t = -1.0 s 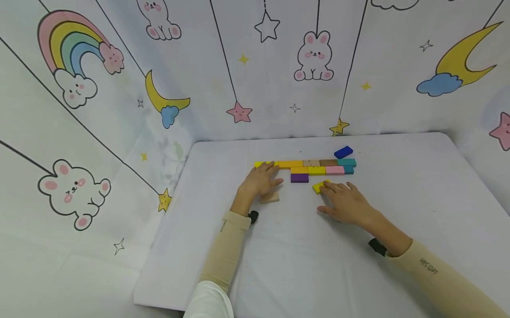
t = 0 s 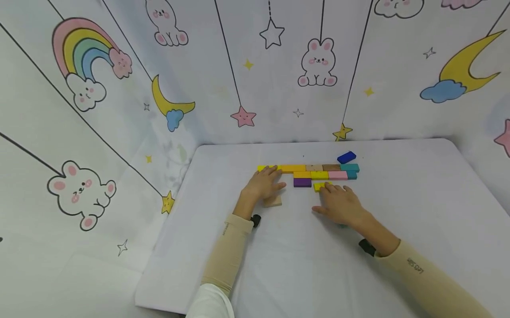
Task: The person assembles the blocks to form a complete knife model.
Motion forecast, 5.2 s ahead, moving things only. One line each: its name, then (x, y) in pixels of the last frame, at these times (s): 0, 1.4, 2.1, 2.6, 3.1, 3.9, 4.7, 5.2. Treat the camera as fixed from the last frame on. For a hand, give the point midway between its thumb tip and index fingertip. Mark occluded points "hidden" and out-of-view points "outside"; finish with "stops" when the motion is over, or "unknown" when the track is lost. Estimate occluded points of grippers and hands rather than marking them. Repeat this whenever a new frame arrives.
right hand: (320, 201) (317, 198) (317, 197) (317, 197) (316, 197) (327, 214) (344, 235) (344, 239)

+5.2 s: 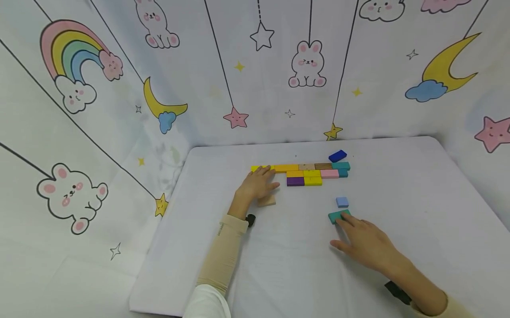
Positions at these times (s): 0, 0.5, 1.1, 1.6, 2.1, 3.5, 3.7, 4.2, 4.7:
teal rectangular block: (339, 216) (334, 214) (328, 210) (324, 206) (324, 203) (329, 195) (330, 192) (332, 188) (333, 184)
right hand: (337, 235) (331, 234) (326, 230) (323, 224) (322, 220) (325, 211) (326, 209) (328, 204) (328, 199)

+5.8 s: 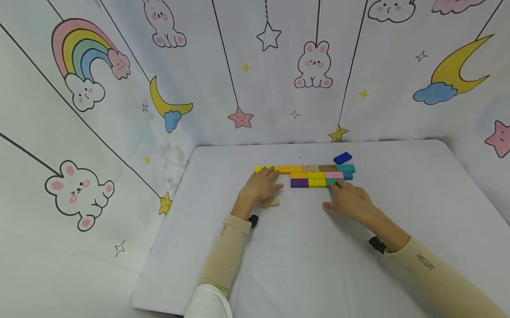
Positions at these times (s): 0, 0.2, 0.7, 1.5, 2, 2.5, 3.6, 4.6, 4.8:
dark blue rectangular block: (343, 158) (343, 158) (343, 158) (342, 158) (345, 157) (354, 158) (368, 162) (370, 168) (371, 170)
right hand: (330, 197) (330, 196) (331, 182) (338, 167) (341, 168) (348, 167) (361, 172) (363, 179) (363, 181)

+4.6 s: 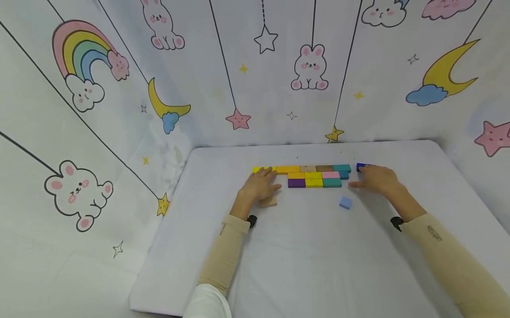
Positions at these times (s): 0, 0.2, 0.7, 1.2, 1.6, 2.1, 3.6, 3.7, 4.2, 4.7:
dark blue rectangular block: (366, 168) (366, 170) (364, 175) (362, 179) (360, 182) (358, 186) (351, 191) (349, 192) (341, 192) (334, 193)
right hand: (359, 179) (359, 180) (359, 184) (357, 188) (356, 191) (354, 196) (346, 203) (344, 203) (335, 204) (329, 205)

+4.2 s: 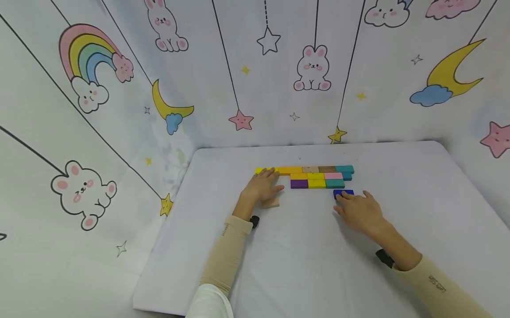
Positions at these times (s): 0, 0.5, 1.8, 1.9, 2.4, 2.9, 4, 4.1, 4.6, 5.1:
dark blue rectangular block: (343, 193) (337, 194) (318, 195) (318, 195) (311, 194) (305, 193) (300, 191) stops
right hand: (338, 205) (332, 206) (313, 207) (312, 207) (306, 207) (300, 206) (294, 204) stops

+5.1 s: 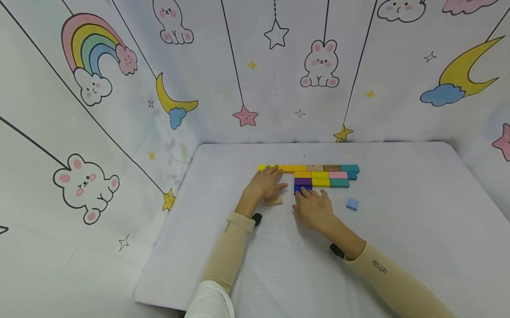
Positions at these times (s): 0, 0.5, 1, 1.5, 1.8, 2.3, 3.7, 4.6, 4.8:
plain light wooden block: (273, 201) (273, 201) (273, 201) (273, 201) (273, 201) (273, 202) (285, 202) (297, 203) (300, 204)
right hand: (297, 201) (296, 201) (296, 201) (295, 200) (286, 206) (273, 213) (288, 217) (300, 219) (303, 219)

